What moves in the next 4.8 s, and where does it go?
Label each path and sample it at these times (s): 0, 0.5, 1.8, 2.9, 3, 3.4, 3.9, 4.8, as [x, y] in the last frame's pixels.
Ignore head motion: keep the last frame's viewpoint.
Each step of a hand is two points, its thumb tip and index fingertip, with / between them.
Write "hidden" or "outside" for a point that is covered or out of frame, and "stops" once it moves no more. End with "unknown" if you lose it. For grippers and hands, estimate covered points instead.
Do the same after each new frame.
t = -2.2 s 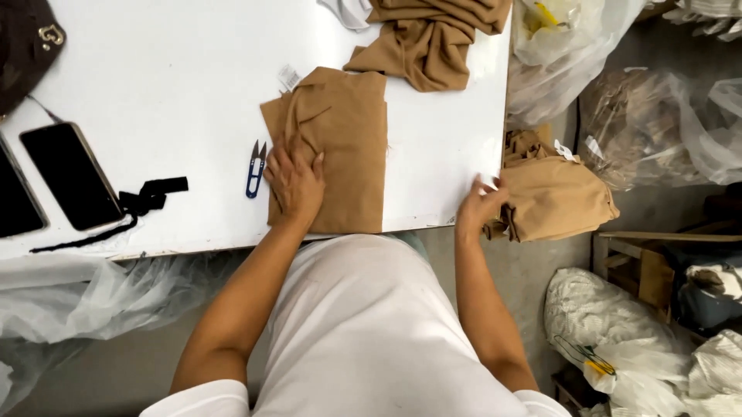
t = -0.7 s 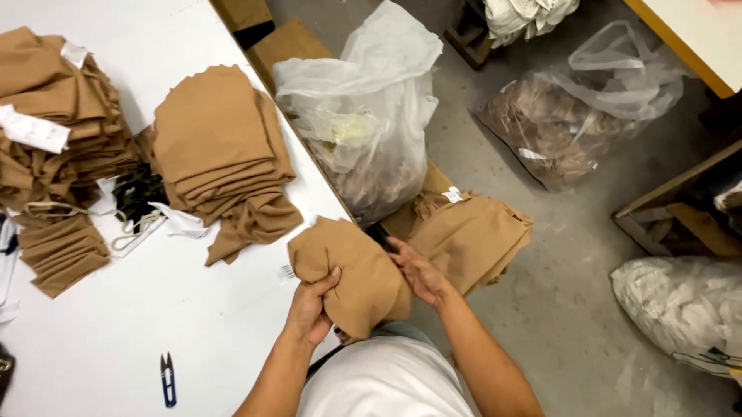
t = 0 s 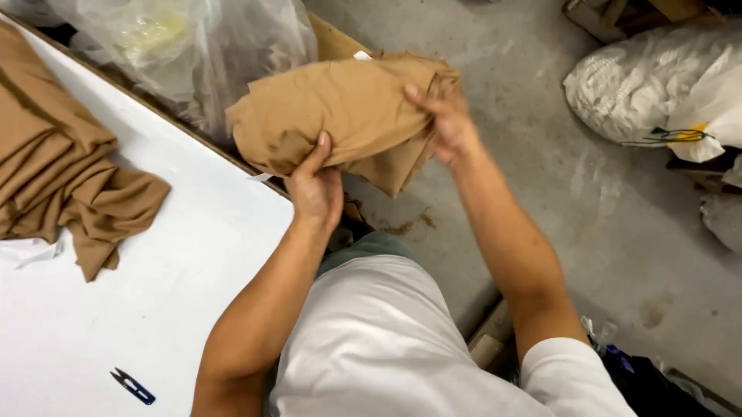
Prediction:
tan folded shirt: [339, 114] [394, 105] [383, 108] [389, 112] stops
tan short-sleeved shirt: [35, 104] [35, 104] [35, 104] [35, 104] outside outside outside [185, 256]
left hand: [327, 136]/[308, 118] [368, 179]/[370, 177] [305, 194]/[302, 183] [159, 270]/[131, 263] [157, 271]/[128, 264] [150, 276]/[128, 263] [160, 270]/[127, 262] [190, 330]/[168, 322]
right hand: [403, 88]/[409, 73] [438, 92]/[468, 63] [387, 101]/[408, 75] [30, 102]/[55, 74] outside/[38, 46] outside outside [185, 271]/[185, 248]

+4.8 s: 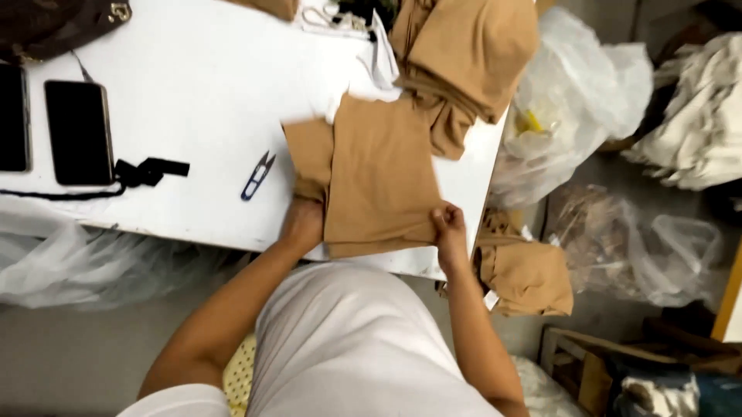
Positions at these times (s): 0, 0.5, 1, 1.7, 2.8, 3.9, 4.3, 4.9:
tan short-sleeved shirt: [373, 174] [371, 190] [367, 187] [386, 198] [402, 205] [389, 197] [388, 199] [373, 198]
left hand: [329, 210]/[329, 187] [317, 224]/[312, 216] [308, 216]/[305, 215] [299, 221]/[290, 198] [238, 180]/[221, 165] [447, 230]/[428, 216] [412, 217]/[418, 218] [425, 216]/[422, 215]
right hand: [433, 208]/[443, 198] [347, 247]/[345, 216] [347, 252]/[342, 226] [473, 243]/[477, 244] [507, 206]/[518, 212] [436, 234]/[436, 224] [429, 233]/[441, 213] [454, 225]/[445, 219]

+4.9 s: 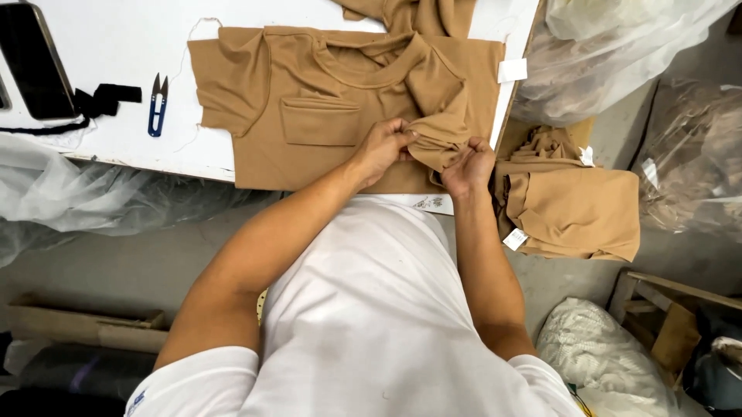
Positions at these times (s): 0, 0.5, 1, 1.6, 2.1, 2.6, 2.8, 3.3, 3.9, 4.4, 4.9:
tan short-sleeved shirt: [354, 110] [358, 115] [361, 112] [359, 107] [361, 101] [361, 108] [368, 100] [367, 108] [370, 103] [372, 110] [363, 110]
tan fabric strip: hidden hidden hidden hidden hidden hidden [374, 74] [401, 131] [408, 135] [417, 151] [415, 143]
left hand: [417, 130]/[416, 129] [411, 105]/[417, 107] [408, 102]/[418, 104] [387, 96]/[387, 96] unknown
right hand: [471, 142]/[460, 136] [470, 128]/[452, 119] [469, 125]/[447, 117] [455, 109]/[432, 100] [435, 106]/[427, 99] [440, 115]/[423, 109] [441, 113]/[412, 106] [420, 138]/[421, 101] [437, 137]/[431, 125] [439, 134]/[444, 108] [455, 125]/[451, 107]

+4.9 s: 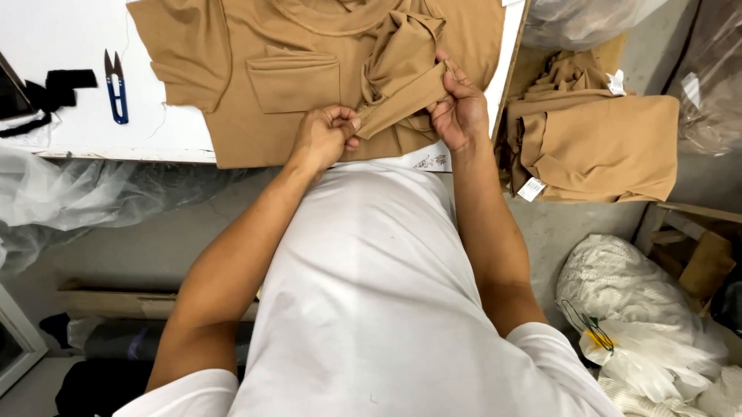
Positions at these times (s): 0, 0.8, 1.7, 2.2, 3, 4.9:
tan short-sleeved shirt: [336, 70] [329, 69] [328, 72] [324, 75] [319, 76] [295, 58]
tan fabric strip: [400, 102] [404, 117] [351, 112] [346, 87] [272, 98] hidden
left hand: [359, 120]/[360, 122] [369, 120]/[368, 123] [319, 103]/[319, 99] [308, 57]/[303, 61] [238, 89]/[224, 98] outside
right hand: [445, 75]/[439, 52] [435, 78]/[437, 68] [501, 47]/[493, 45] [491, 61]/[516, 40] [392, 100]/[397, 71] [374, 118]/[407, 92]

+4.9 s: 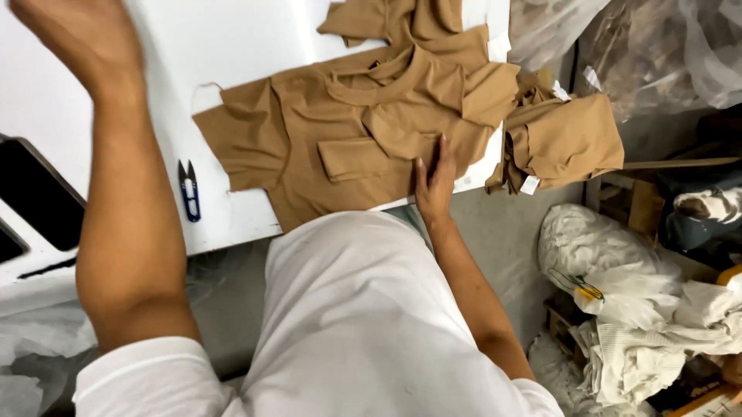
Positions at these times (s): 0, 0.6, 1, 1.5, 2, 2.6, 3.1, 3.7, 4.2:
tan short-sleeved shirt: [365, 130] [385, 148] [384, 143] [378, 140] [392, 151] [397, 154] [381, 143] [376, 143] [362, 155]
folded tan fabric cuff pieces: [354, 159] [354, 159] [363, 162] [368, 179] [385, 242] [461, 228] [413, 188] [417, 214] [417, 214]
left hand: [177, 17]/outside [369, 134]/[366, 116] [350, 153]/[328, 141] [351, 173]/[337, 161] [350, 234]/[338, 214] [387, 198]/[375, 172] [405, 153]/[389, 114] [396, 148]/[382, 115] [452, 76]/[451, 67]
right hand: [417, 160]/[443, 134] [464, 142]/[493, 131] [384, 163]/[391, 127] [391, 149]/[393, 114] [395, 156]/[396, 110] [471, 129]/[508, 116] [493, 108]/[507, 101] [528, 110]/[529, 105] [486, 145]/[513, 123]

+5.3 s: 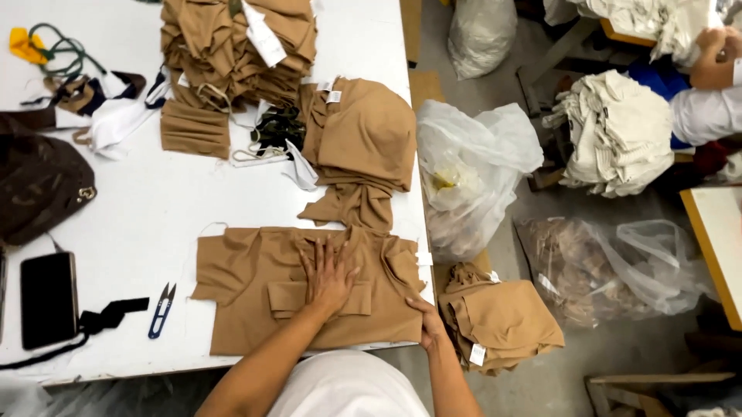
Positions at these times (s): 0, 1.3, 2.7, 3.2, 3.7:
tan short-sleeved shirt: [313, 290] [251, 277] [361, 290] [564, 322] [539, 310]
left hand: [358, 271]/[347, 244] [233, 310]/[217, 312] [319, 281]/[306, 269] [524, 295]/[517, 265] [391, 268]/[390, 259]
right hand: [406, 302]/[398, 291] [275, 331]/[284, 293] [383, 312]/[401, 294] [544, 347]/[566, 367] [520, 314]/[539, 312]

